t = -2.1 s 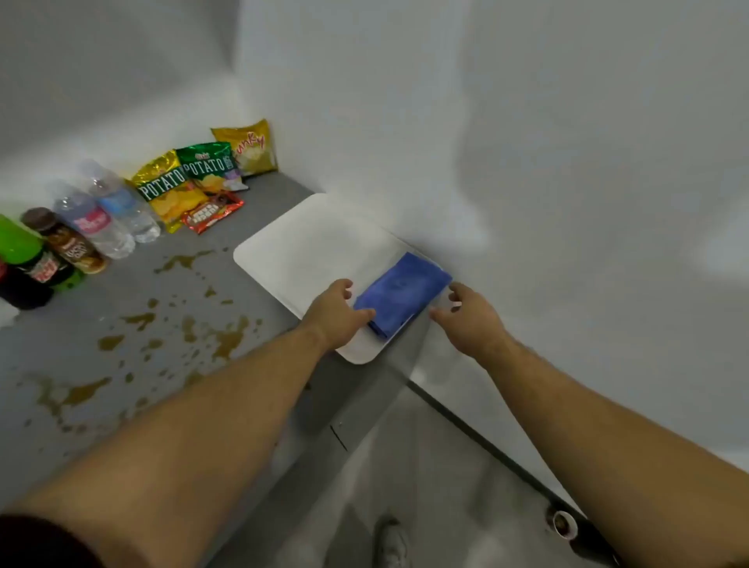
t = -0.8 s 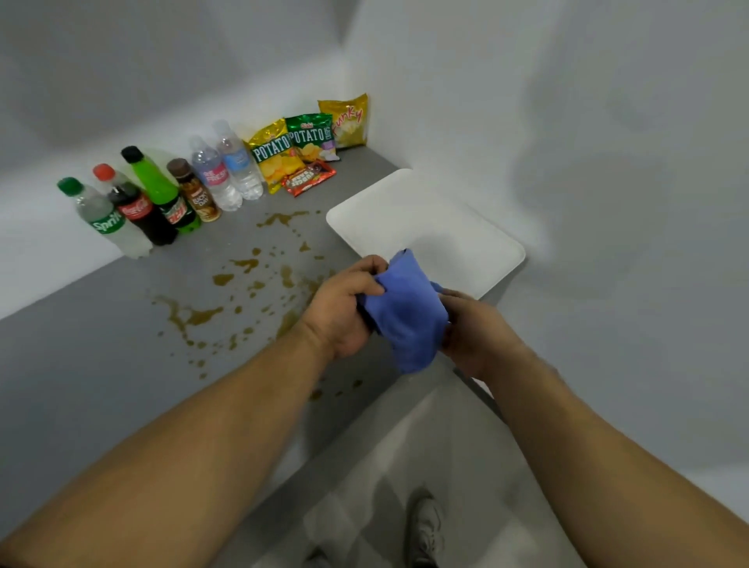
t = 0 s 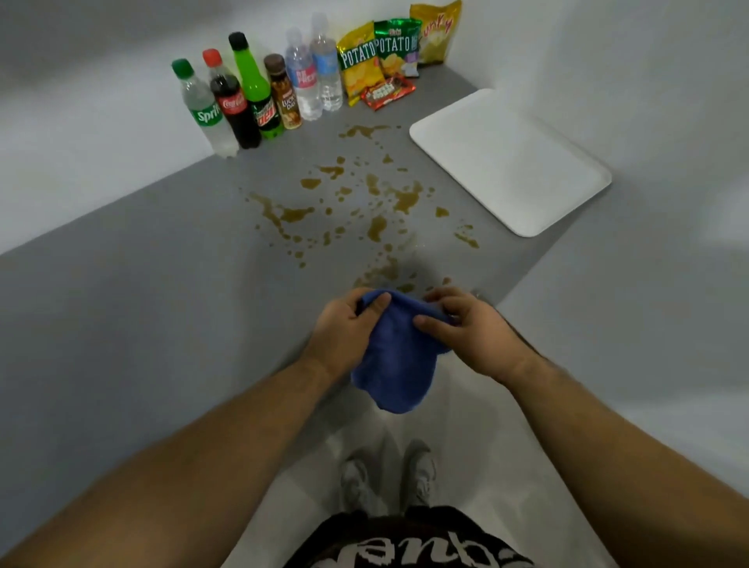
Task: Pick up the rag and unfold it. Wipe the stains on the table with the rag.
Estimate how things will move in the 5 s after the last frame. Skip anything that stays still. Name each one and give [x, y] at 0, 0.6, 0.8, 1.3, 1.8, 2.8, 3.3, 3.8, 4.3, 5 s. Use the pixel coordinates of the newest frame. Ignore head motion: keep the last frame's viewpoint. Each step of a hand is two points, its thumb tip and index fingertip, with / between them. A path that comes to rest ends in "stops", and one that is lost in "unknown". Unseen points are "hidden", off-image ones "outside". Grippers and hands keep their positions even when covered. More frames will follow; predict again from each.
blue cloth rag: [398, 349] [366, 343] [358, 339] [364, 332] [354, 338] [353, 318] [357, 304] [357, 303] [344, 308] [329, 299]
left hand: [384, 294]/[389, 300] [331, 344]/[320, 321] [321, 333]/[315, 317] [293, 328]/[290, 314] [285, 318]/[285, 306] [274, 294]/[264, 269] [274, 294]/[259, 266] [272, 275]/[256, 256] [252, 250]/[233, 227] [253, 253]/[233, 232]
right hand: [414, 316]/[427, 326] [398, 307]/[400, 282] [386, 296]/[381, 279] [321, 338]/[344, 298] [316, 354]/[320, 313] [311, 317]/[324, 280] [320, 292]/[338, 261] [321, 300]/[335, 263] [311, 299]/[320, 268] [292, 294]/[310, 260]

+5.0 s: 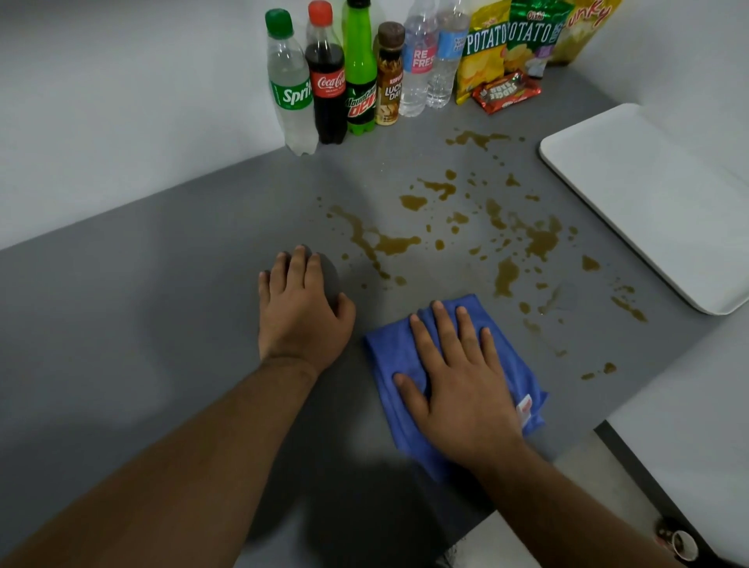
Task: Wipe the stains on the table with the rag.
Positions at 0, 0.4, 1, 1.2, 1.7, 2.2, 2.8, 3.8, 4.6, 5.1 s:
blue cloth rag: [453, 383] [448, 350] [429, 344] [436, 361] [430, 357] [413, 289] [394, 283] [393, 276] [367, 280] [344, 232]
left hand: [340, 297]/[310, 260] [342, 294]/[311, 256] [334, 295]/[311, 256] [324, 290]/[308, 261] [319, 266]/[297, 233] [316, 265]/[296, 233] [316, 264]/[298, 238] [295, 228]/[284, 194] [291, 215]/[281, 192] [297, 214]/[283, 192]
right hand: [400, 369]/[419, 316] [399, 342]/[409, 291] [382, 338]/[382, 290] [393, 356]/[391, 310] [382, 345]/[394, 296] [375, 278]/[382, 240] [351, 272]/[354, 235] [348, 268]/[360, 234] [318, 273]/[328, 236] [299, 221]/[303, 190]

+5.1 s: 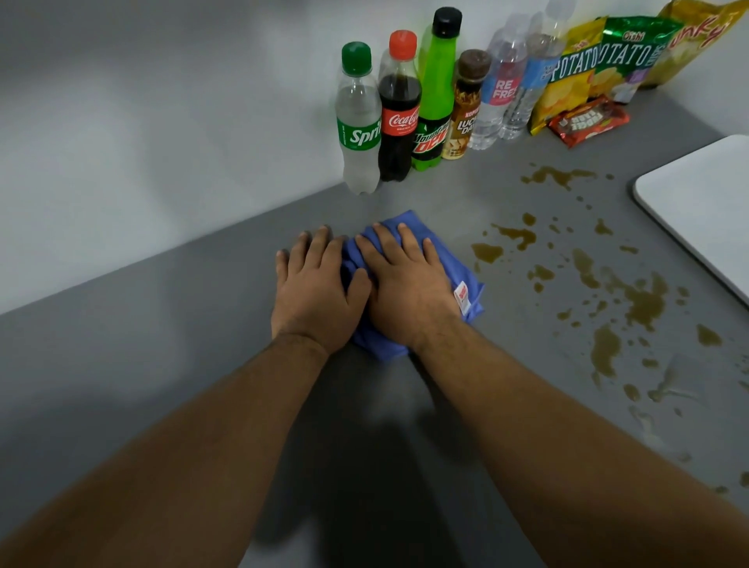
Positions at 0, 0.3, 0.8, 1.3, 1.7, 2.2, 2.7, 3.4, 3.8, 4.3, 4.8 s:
blue cloth rag: [408, 286] [444, 311] [430, 294] [428, 269] [468, 302] [452, 299] [452, 307] [526, 432] [564, 412] [634, 456] [696, 487]
left hand: [361, 270]/[340, 238] [364, 275]/[339, 240] [369, 277]/[339, 239] [375, 275]/[340, 239] [381, 275]/[339, 242] [387, 275]/[339, 240] [375, 278]/[340, 242] [419, 367]/[411, 330] [432, 375]/[416, 331] [524, 431]/[518, 381] [560, 430]/[553, 385]
right hand: [359, 274]/[362, 235] [398, 304]/[395, 263] [388, 289]/[386, 247] [390, 258]/[390, 220] [429, 291]/[424, 251] [412, 296]/[405, 256] [411, 297]/[411, 257] [481, 417]/[478, 361] [521, 391]/[526, 339] [590, 430]/[585, 375] [650, 454]/[642, 397]

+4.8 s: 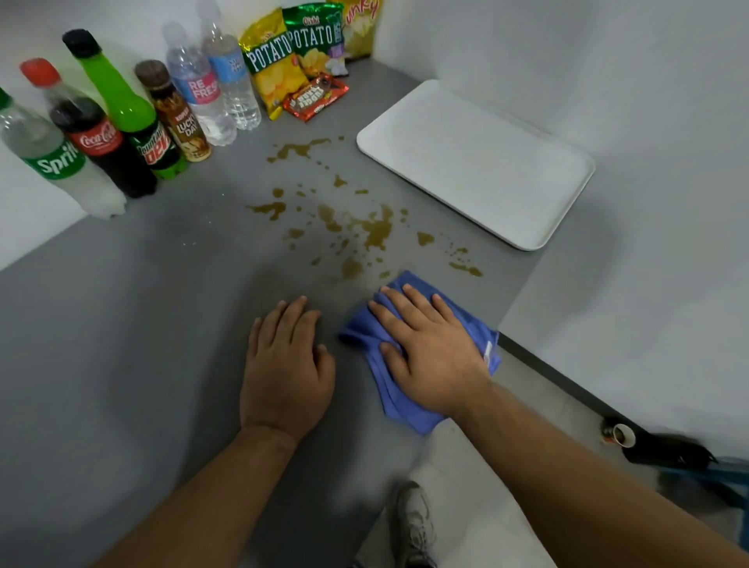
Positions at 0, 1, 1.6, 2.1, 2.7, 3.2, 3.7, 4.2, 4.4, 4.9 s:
blue cloth rag: [421, 349] [410, 317] [408, 287] [396, 272] [408, 276] [425, 283] [447, 288] [461, 279] [453, 306] [379, 257]
left hand: [315, 351]/[310, 319] [471, 316]/[416, 271] [453, 289]/[423, 247] [431, 266]/[415, 231] [445, 271]/[430, 236] [463, 287]/[455, 251] [487, 292]/[485, 257] [506, 281]/[488, 243] [490, 312]/[491, 278] [417, 248]/[400, 219]
right hand: [385, 340]/[377, 301] [540, 250]/[525, 270] [539, 253]/[529, 269] [540, 254]/[528, 271] [493, 207]/[490, 207] [497, 211]/[491, 207] [513, 204]/[506, 202] [517, 203]/[511, 202] [516, 202]/[510, 202] [468, 211]/[477, 213]

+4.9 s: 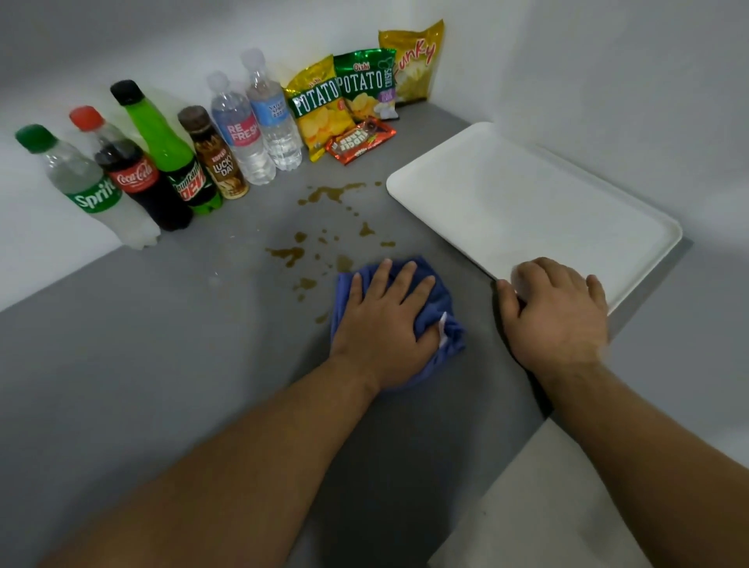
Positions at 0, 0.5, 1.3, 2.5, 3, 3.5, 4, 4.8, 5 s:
blue cloth rag: [394, 322] [379, 327] [417, 336] [367, 343] [313, 314] [318, 284] [331, 277] [265, 271] [302, 293]
left hand: [439, 320]/[426, 280] [416, 326]/[407, 284] [397, 346]/[395, 307] [239, 322]/[235, 301] [228, 323]/[229, 296] [225, 327]/[222, 299] [185, 282]/[178, 257] [183, 279]/[184, 259] [187, 277]/[184, 258]
right hand: [509, 282]/[522, 283] [510, 284]/[524, 279] [496, 277]/[498, 264] [323, 330]/[339, 292] [262, 303]/[281, 267] [267, 269]/[291, 235] [286, 257]/[304, 231] [219, 259]/[230, 230] [273, 279]/[273, 251]

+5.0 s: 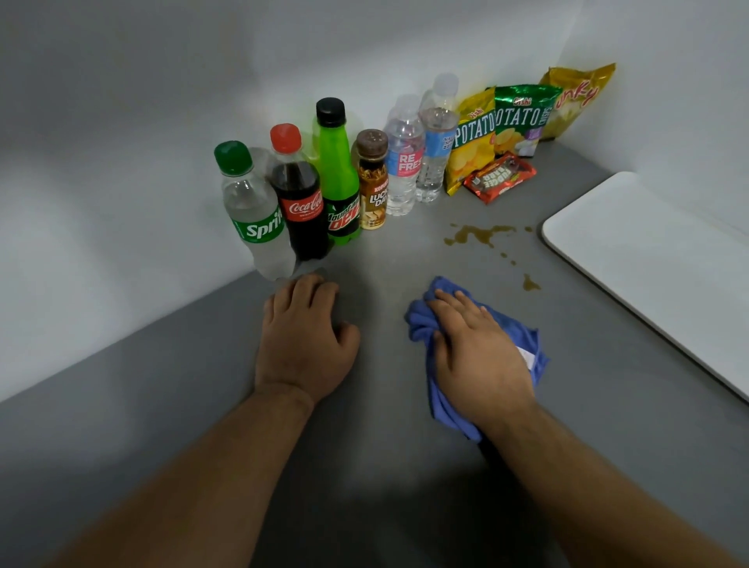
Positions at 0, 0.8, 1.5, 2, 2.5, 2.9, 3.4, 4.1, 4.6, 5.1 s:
blue cloth rag: [474, 354] [542, 324] [518, 294] [500, 273] [482, 261] [493, 276] [492, 305] [436, 322] [352, 354] [372, 413]
left hand: [344, 324]/[329, 296] [388, 310]/[364, 282] [390, 309]/[364, 285] [389, 307]/[363, 281] [390, 313]/[364, 282] [389, 312]/[364, 280] [340, 318]/[328, 287] [249, 352]/[252, 325] [243, 341]/[253, 323] [230, 341]/[245, 328]
right hand: [439, 334]/[433, 299] [506, 298]/[507, 268] [486, 269]/[486, 243] [467, 247]/[467, 225] [435, 248]/[450, 212] [445, 266]/[459, 225] [446, 292]/[451, 255] [394, 314]/[388, 277] [296, 350]/[298, 305] [319, 415]/[307, 362]

